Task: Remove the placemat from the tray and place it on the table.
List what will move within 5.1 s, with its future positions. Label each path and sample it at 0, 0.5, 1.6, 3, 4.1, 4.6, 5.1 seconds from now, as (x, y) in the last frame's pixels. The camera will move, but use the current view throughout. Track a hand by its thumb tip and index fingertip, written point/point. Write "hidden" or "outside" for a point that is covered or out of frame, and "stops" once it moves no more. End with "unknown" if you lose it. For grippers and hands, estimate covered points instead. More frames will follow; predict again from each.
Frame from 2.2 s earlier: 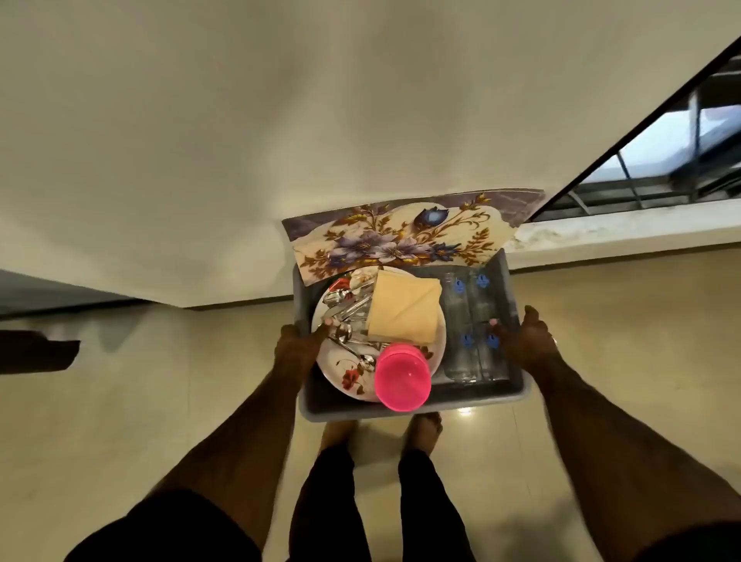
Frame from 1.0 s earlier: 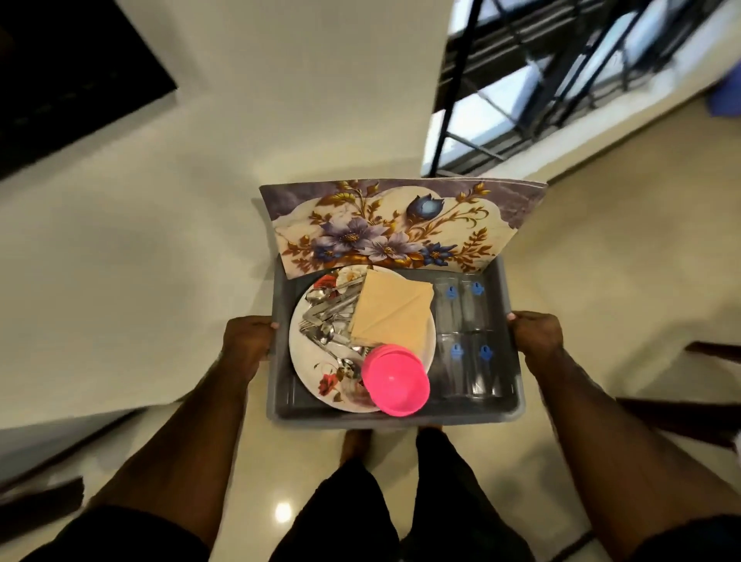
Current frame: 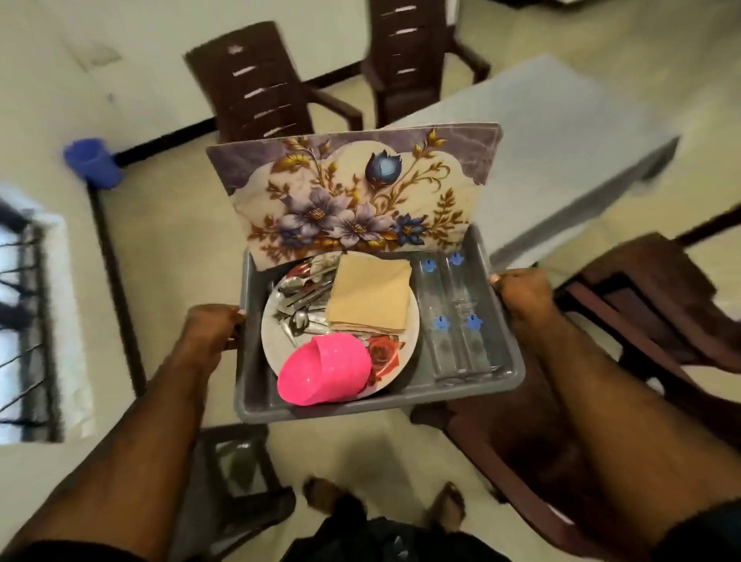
grey plastic tray with tableware: (375, 322) (576, 384) (527, 383) (524, 377) stops
floral placemat: (357, 195) (629, 263) (577, 331) (625, 325) (360, 230) (372, 189) (395, 162)
left hand: (245, 320)/(248, 316) (458, 309)/(453, 306) (462, 321)/(457, 320) (593, 313)/(593, 296) (312, 236)/(311, 234) (335, 183)/(334, 183) (365, 157)/(366, 156)
right hand: (490, 279)/(492, 285) (736, 435)/(729, 431) (613, 447)/(608, 449) (661, 356)/(679, 339) (415, 275)/(421, 286) (433, 267)/(439, 265) (441, 269)/(443, 279)

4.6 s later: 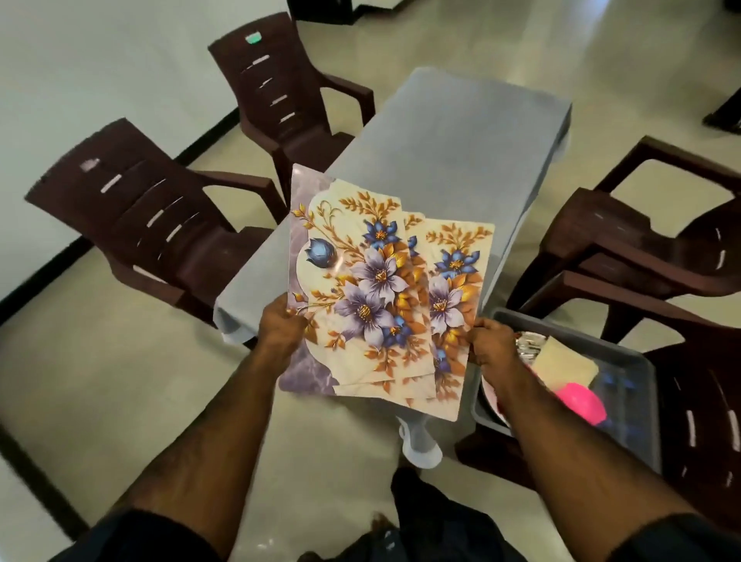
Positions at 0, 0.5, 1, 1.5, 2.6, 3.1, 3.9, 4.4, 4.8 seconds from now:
floral placemat: (452, 319) (432, 318) (405, 302) stops
floral placemat: hidden hidden hidden hidden hidden hidden (340, 295) (354, 285) (344, 284)
floral placemat: (357, 284) (365, 243) (354, 212) (331, 230) (310, 186) (276, 189) (271, 252) (274, 230) (271, 233)
left hand: (318, 302)/(312, 298) (333, 252)/(331, 250) (290, 241)/(296, 231) (289, 228)/(294, 227) (266, 119)/(258, 84) (237, 189)/(241, 177) (233, 232)/(242, 230) (230, 225)/(240, 217) (226, 227)/(236, 220)
right hand: (457, 337)/(461, 331) (459, 329)/(464, 337) (396, 261)/(394, 246) (363, 249)/(368, 242) (345, 175)/(349, 179) (327, 198)/(322, 197) (332, 282)/(336, 281) (359, 276)/(373, 286) (354, 286)/(362, 290)

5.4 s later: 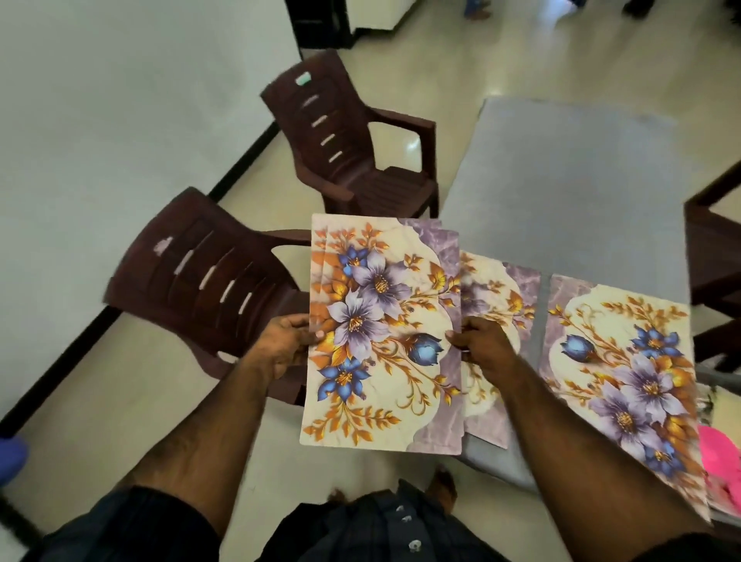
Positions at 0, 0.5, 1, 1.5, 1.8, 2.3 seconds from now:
floral placemat: (388, 333) (187, 393) (18, 422) outside outside (88, 168)
left hand: (323, 340)/(325, 327) (121, 431)/(127, 417) outside outside outside (49, 169)/(55, 169)
right hand: (445, 333)/(448, 329) (242, 367)/(248, 358) (87, 382)/(92, 382) (18, 285)/(29, 289) (45, 245)/(50, 247) (121, 174)/(125, 179)

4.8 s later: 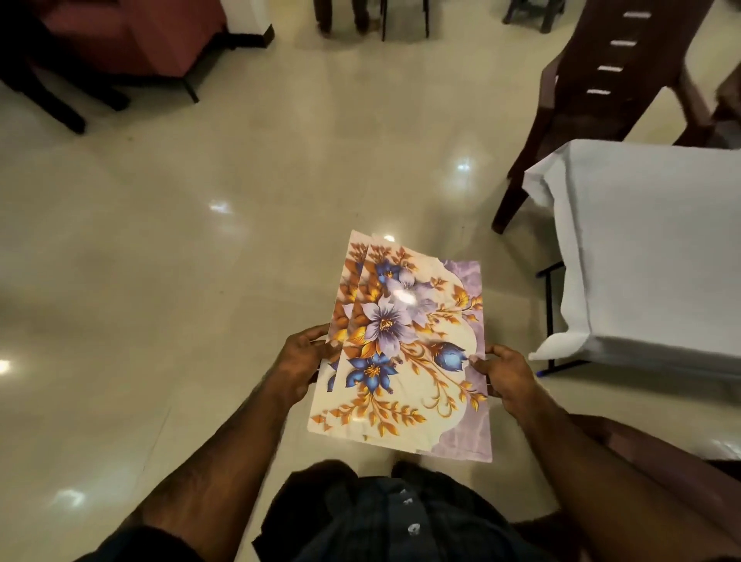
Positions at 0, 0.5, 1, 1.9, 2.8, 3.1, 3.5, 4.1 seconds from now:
floral placemat: (411, 348) (514, 178) (650, 165) (697, 90) (699, 104) (691, 149) (681, 172) (681, 172)
floral placemat: (345, 324) (455, 142) (586, 81) (712, 26) outside (740, 262) (710, 278) (709, 276)
left hand: (341, 343)/(345, 332) (432, 150)/(436, 146) (557, 65)/(562, 62) outside outside (680, 168)/(721, 164) (641, 226)/(692, 223) (631, 229)/(691, 232)
right hand: (467, 356)/(474, 355) (554, 219)/(556, 218) (648, 205)/(651, 214) (704, 91)/(740, 85) outside outside (678, 309)/(693, 327) (665, 296)/(721, 311)

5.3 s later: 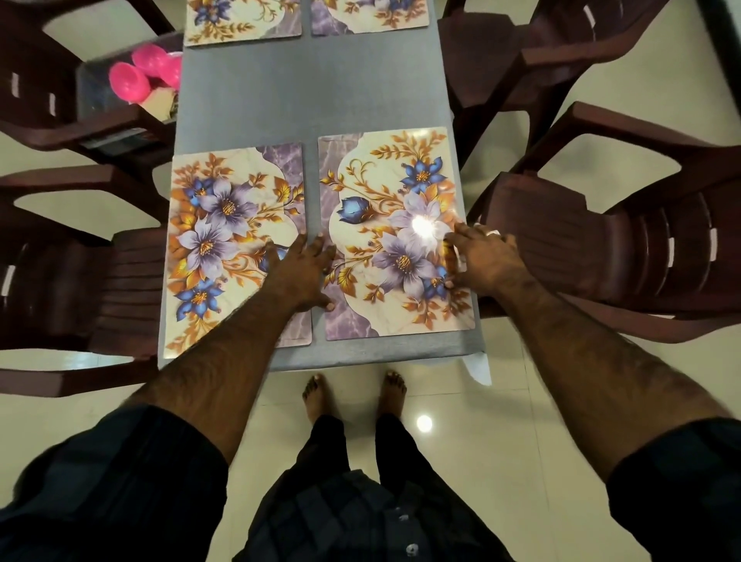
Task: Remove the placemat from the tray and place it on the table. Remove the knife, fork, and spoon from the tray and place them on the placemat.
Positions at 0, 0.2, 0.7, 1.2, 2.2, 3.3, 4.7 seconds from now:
floral placemat: (237, 243) (237, 243) (237, 243) (229, 243) (223, 221) (162, 255) hidden
left hand: (337, 304)/(331, 242) (339, 310)/(332, 247) (279, 303)/(267, 245) (181, 321)/(182, 267) (181, 307)/(176, 244) (33, 480)/outside outside
right hand: (444, 286)/(446, 233) (445, 291)/(447, 238) (381, 278)/(384, 223) (281, 295)/(287, 250) (287, 285)/(286, 224) (100, 431)/(89, 383) outside

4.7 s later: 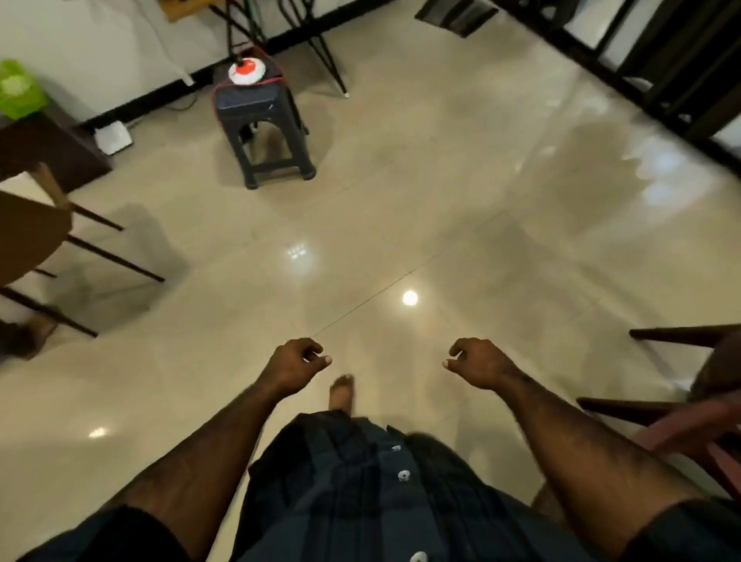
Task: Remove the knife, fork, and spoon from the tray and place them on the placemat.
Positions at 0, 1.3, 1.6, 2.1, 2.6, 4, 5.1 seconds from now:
left hand: (331, 359)/(322, 354) outside/(740, 93) outside outside outside outside outside
right hand: (442, 363)/(452, 358) outside outside outside outside outside outside

